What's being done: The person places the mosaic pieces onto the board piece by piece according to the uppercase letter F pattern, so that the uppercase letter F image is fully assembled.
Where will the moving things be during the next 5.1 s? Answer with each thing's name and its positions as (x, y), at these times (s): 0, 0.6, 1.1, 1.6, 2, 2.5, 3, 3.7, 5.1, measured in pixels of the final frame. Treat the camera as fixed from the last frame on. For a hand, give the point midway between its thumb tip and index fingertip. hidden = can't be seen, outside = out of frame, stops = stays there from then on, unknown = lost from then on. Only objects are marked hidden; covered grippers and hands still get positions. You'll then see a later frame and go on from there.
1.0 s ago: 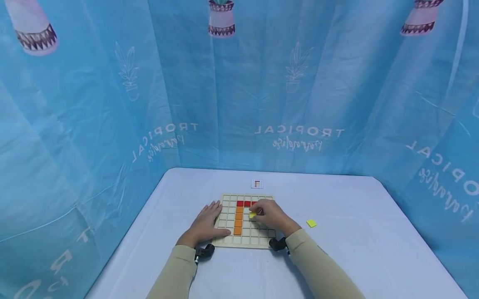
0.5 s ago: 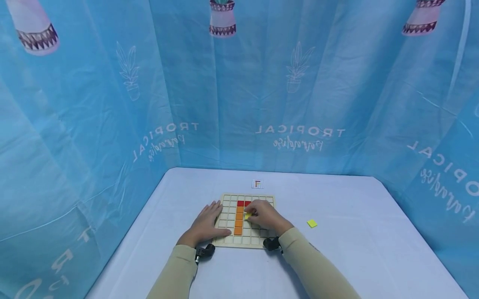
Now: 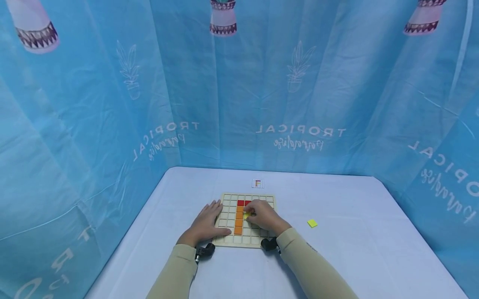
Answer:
yellow square mosaic tile: (313, 223) (313, 223) (313, 223) (313, 223) (313, 223) (312, 223) (308, 219) (285, 213) (255, 216)
right hand: (240, 215) (248, 211) (274, 206) (296, 209) (304, 215) (306, 222) (302, 218) (279, 211) (249, 214)

